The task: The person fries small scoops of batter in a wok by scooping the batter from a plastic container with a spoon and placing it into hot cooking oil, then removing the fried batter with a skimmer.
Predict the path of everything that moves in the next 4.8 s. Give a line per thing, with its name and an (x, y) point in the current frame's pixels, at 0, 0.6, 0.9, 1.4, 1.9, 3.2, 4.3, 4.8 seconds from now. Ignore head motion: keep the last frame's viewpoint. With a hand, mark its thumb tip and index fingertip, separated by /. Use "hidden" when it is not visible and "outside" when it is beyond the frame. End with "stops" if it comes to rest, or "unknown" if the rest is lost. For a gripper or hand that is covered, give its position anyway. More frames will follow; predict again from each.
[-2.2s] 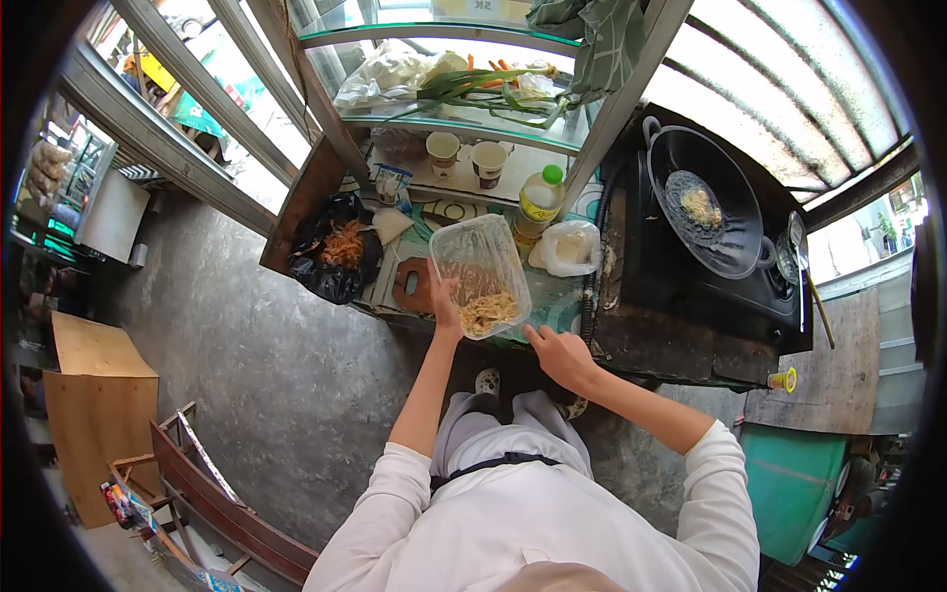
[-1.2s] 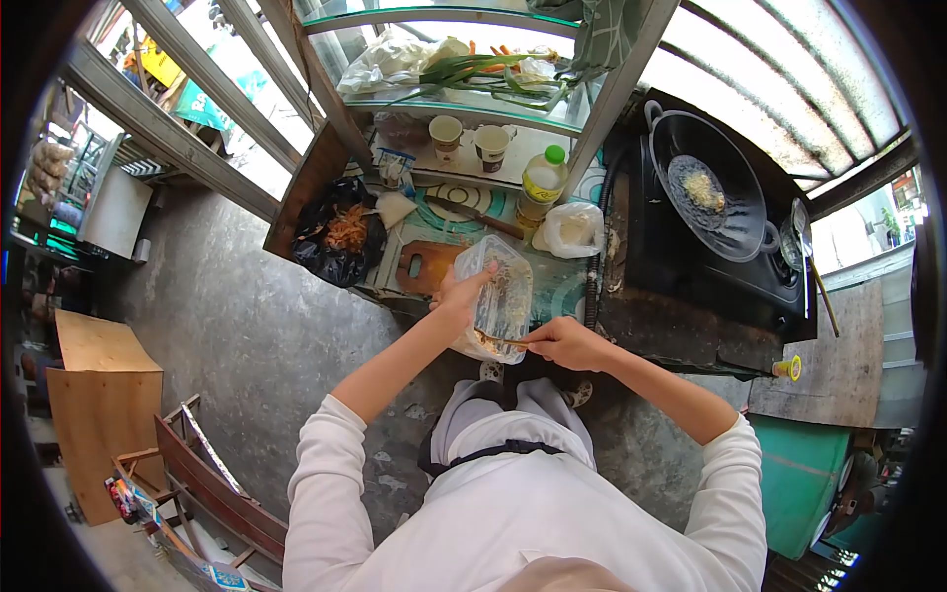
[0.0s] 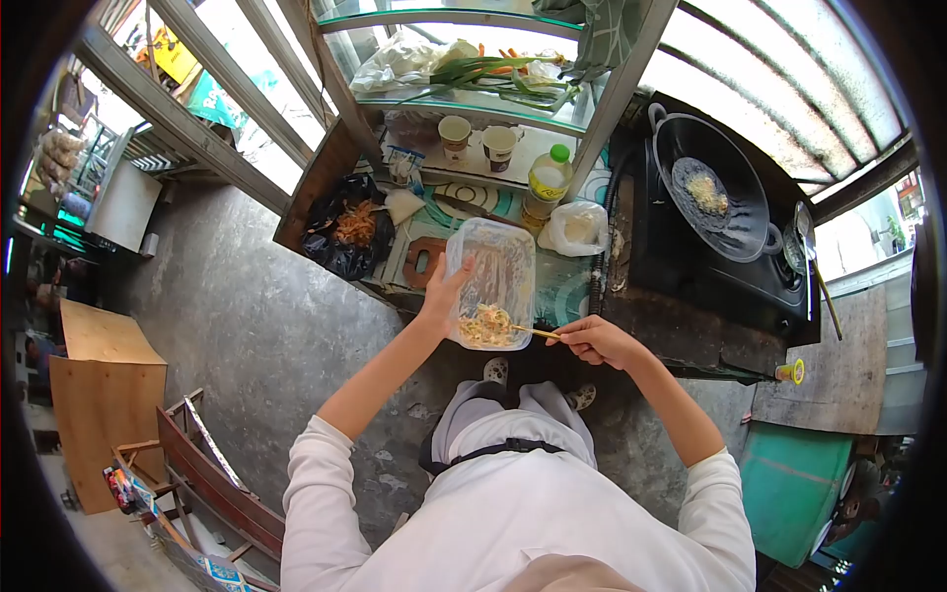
clear plastic batter container: (490, 284) (492, 272) (502, 280) (509, 303) hidden (512, 308) (520, 308) (473, 262)
gold spoon: (530, 330) (521, 335) (519, 345) (528, 343) (527, 349) (525, 354) (537, 330) (504, 345)
left hand: (471, 258)/(446, 257) (457, 249)/(448, 242) (471, 256)/(456, 250) (488, 265)/(480, 271) unknown
right hand: (564, 338)/(549, 344) (547, 347)/(539, 346) (542, 357)/(534, 357) (563, 344)/(554, 351) (562, 349)/(552, 354) (557, 353)/(548, 354) (562, 333)/(556, 337) (535, 367)/(528, 369)

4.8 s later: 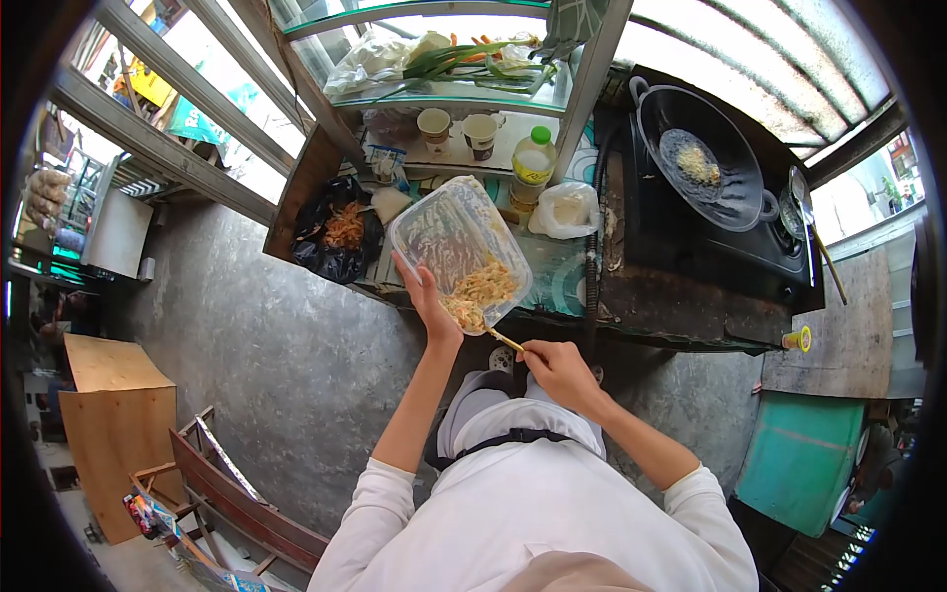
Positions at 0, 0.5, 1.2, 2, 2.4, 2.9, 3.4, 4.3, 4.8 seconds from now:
clear plastic batter container: (459, 255) (465, 281) (469, 274) (431, 243) stops
gold spoon: (497, 336) (509, 347) (502, 334) (546, 280) (637, 293) (740, 302) (764, 293) (689, 135) (686, 134)
metal spatula: (806, 228) (806, 228) (806, 228) (806, 228) (806, 228) (806, 228) (812, 227) (775, 164) (766, 157)
left hand: (418, 271)/(402, 254) (451, 275)/(408, 278) (441, 271)/(411, 269) (400, 256)/(394, 266) (456, 270)/(435, 287) (740, 324)/(740, 326) (765, 309)/(765, 315) (685, 136)/(676, 135) (682, 136)/(674, 132)
right hand: (531, 356)/(524, 359) (539, 363)/(530, 371) (528, 351)/(524, 355) (578, 314)/(567, 321) (646, 335)/(636, 336) (746, 338)/(737, 336) (814, 261)/(827, 255) (809, 215)/(809, 201) (796, 201)/(792, 190)

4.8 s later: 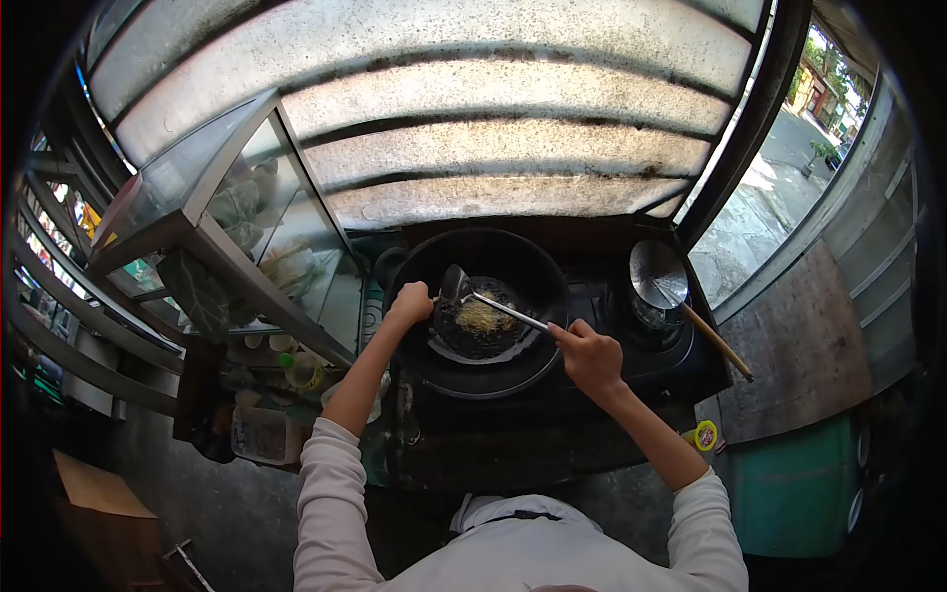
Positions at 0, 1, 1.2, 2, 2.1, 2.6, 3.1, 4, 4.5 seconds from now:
gold spoon: (436, 299) (437, 297) (427, 287) (412, 317) (417, 332) (459, 415) (436, 493) (272, 464) (295, 479)
metal spatula: (500, 306) (491, 313) (492, 311) (584, 295) (634, 302) (668, 320) stops
left hand: (428, 305)/(422, 302) (428, 307)/(426, 304) (420, 300)/(417, 300) (403, 338)/(412, 344) (408, 354)/(420, 358) (450, 444)/(462, 442) (450, 507)/(451, 502) (257, 446)/(253, 440) (266, 452)/(265, 439)
right hand: (564, 341)/(554, 329) (537, 343)/(528, 328) (537, 340)/(529, 325) (623, 356)/(613, 355) (654, 362)/(643, 360) (681, 354)/(669, 353) (515, 495)/(508, 480) (291, 480)/(293, 477) (310, 497)/(302, 481)

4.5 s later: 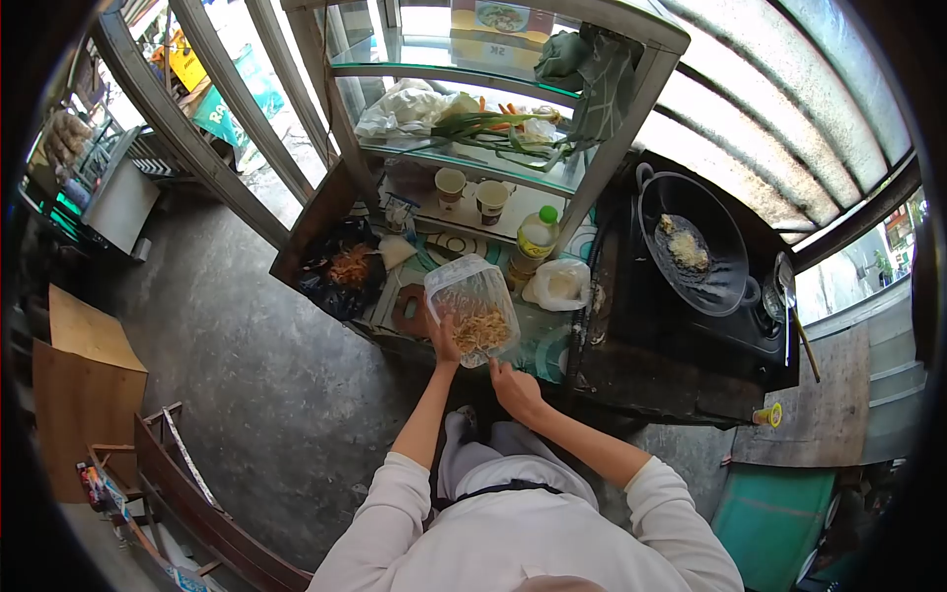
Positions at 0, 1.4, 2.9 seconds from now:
clear plastic batter container: (472, 309) (489, 317) (481, 291)
gold spoon: (488, 355) (503, 367) (508, 356)
left hand: (445, 316)/(438, 300) (482, 289)/(448, 291) (455, 279)/(427, 272)
right hand: (505, 380)/(498, 359) (517, 374)/(514, 371) (534, 385)/(528, 363)

